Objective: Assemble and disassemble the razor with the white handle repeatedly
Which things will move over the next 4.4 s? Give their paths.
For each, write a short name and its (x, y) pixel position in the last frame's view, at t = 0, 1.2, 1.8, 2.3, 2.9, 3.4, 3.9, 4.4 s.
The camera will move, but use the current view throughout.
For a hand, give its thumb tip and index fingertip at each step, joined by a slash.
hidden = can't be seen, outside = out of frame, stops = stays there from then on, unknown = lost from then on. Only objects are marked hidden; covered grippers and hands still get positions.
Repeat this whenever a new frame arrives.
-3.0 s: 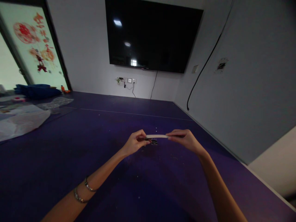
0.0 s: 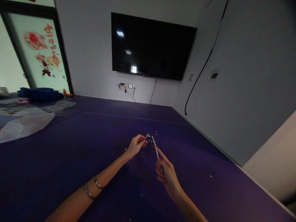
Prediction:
white cleaning brush: (156, 152) (158, 151) (155, 154) (156, 156) (159, 146) (167, 134) (162, 136) (159, 140)
white razor handle: (144, 141) (145, 143) (148, 147) (148, 147) (145, 145) (146, 142) stops
left hand: (146, 141)/(146, 141) (148, 143)/(147, 141) (152, 146)/(149, 144) (152, 146)/(149, 145) (149, 142)/(148, 141) stops
right hand: (159, 156)/(157, 148) (158, 158)/(158, 148) (156, 160)/(155, 151) (156, 162)/(156, 152) (161, 151)/(158, 144) (171, 133)/(166, 144) (166, 136)/(169, 146) (163, 138)/(166, 150)

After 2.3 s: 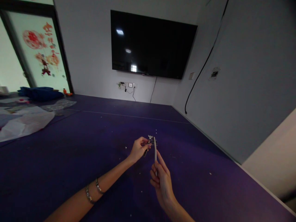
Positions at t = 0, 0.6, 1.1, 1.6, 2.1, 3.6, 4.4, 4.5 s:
white cleaning brush: (156, 154) (159, 144) (167, 133) (162, 135) (159, 138) (157, 138) (165, 128) (166, 127)
white razor handle: (148, 146) (145, 143) (146, 140) (144, 140) (145, 141) (147, 151) (145, 141) (144, 139)
left hand: (152, 144)/(149, 143) (149, 140)/(148, 139) (148, 140)/(149, 138) (147, 139)/(148, 138) (148, 140)/(149, 140) (149, 141)/(151, 145) (149, 136)/(150, 138) (149, 135)/(150, 135)
right hand: (156, 160)/(156, 150) (161, 149)/(157, 143) (171, 131)/(166, 142) (166, 134)/(169, 145) (162, 137)/(166, 148) (163, 137)/(165, 147) (169, 129)/(165, 138) (168, 129)/(162, 134)

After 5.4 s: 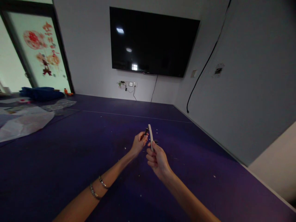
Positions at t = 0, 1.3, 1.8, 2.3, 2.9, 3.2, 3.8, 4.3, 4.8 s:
white cleaning brush: (152, 140) (148, 144) (150, 145) (151, 142) (150, 145) (153, 140) (157, 136) (157, 138) (156, 139)
right hand: (152, 142)/(150, 147) (147, 145)/(146, 150) (150, 146)/(149, 151) (150, 143)/(150, 149) (150, 148)/(149, 152) (153, 143)/(150, 146) (164, 139)/(158, 135) (164, 141)/(157, 138) (163, 142)/(157, 139)

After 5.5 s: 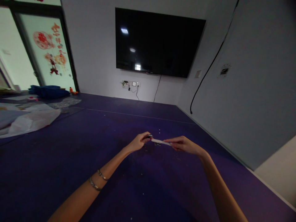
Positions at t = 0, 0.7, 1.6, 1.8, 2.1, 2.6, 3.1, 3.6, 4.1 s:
white cleaning brush: (162, 142) (159, 137) (160, 139) (159, 139) (160, 139) (161, 140) (162, 133) (164, 135) (153, 151)
white razor handle: (148, 138) (149, 148) (149, 150) (149, 150) (148, 150) (149, 151) (148, 147) (144, 138) (144, 139)
left hand: (151, 138)/(152, 139) (153, 144)/(152, 146) (154, 147)/(153, 147) (153, 147)/(152, 146) (153, 147)/(152, 146) (153, 147)/(152, 146) (153, 143)/(152, 141) (150, 135)/(149, 133) (150, 136)/(150, 134)
right hand: (170, 144)/(163, 140) (164, 140)/(159, 136) (164, 142)/(160, 138) (164, 142)/(160, 139) (165, 142)/(160, 138) (165, 142)/(161, 139) (166, 138)/(163, 133) (165, 139)/(164, 142) (153, 148)/(155, 149)

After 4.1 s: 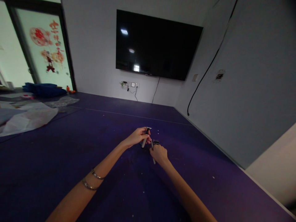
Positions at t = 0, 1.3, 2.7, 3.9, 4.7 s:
white razor handle: (145, 139) (146, 142) (148, 145) (151, 145) (151, 146)
dark razor cartridge: (156, 141) (155, 141) (156, 134) (154, 133) (153, 134)
left hand: (150, 136)/(150, 135) (152, 140)/(151, 138) (153, 145)/(152, 142) (158, 147)/(152, 144) (158, 147)/(150, 144)
right hand: (152, 148)/(154, 150) (157, 142)/(155, 141) (159, 137)/(156, 134) (156, 135)/(153, 134) (156, 136)/(153, 135)

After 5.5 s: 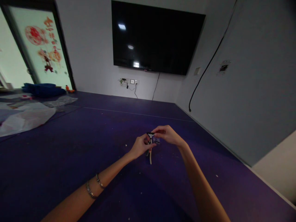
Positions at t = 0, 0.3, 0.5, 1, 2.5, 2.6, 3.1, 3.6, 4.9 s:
white razor handle: (149, 144) (149, 144) (149, 144) (145, 138) (147, 145) (146, 145) (146, 147) stops
dark razor cartridge: (151, 133) (151, 133) (151, 132) (149, 127) (148, 137) (148, 138) (147, 138) (147, 138) hidden
dark razor cartridge: (157, 142) (157, 142) (157, 142) (157, 142) (157, 142) (157, 142) (157, 142) (157, 142) (156, 134)
left hand: (156, 145)/(150, 142) (155, 144)/(148, 143) (155, 143)/(148, 143) (151, 135)/(147, 136) (136, 127)/(137, 129) (136, 127)/(136, 129) (138, 133)/(137, 134) (143, 145)/(141, 141) (154, 138)/(155, 129)
right hand: (154, 135)/(151, 134) (154, 135)/(151, 134) (154, 135)/(151, 135) (156, 129)/(153, 126) (147, 145)/(148, 149) (147, 145)/(148, 148) (150, 141)/(152, 144) (170, 143)/(170, 139) (160, 134)/(157, 133)

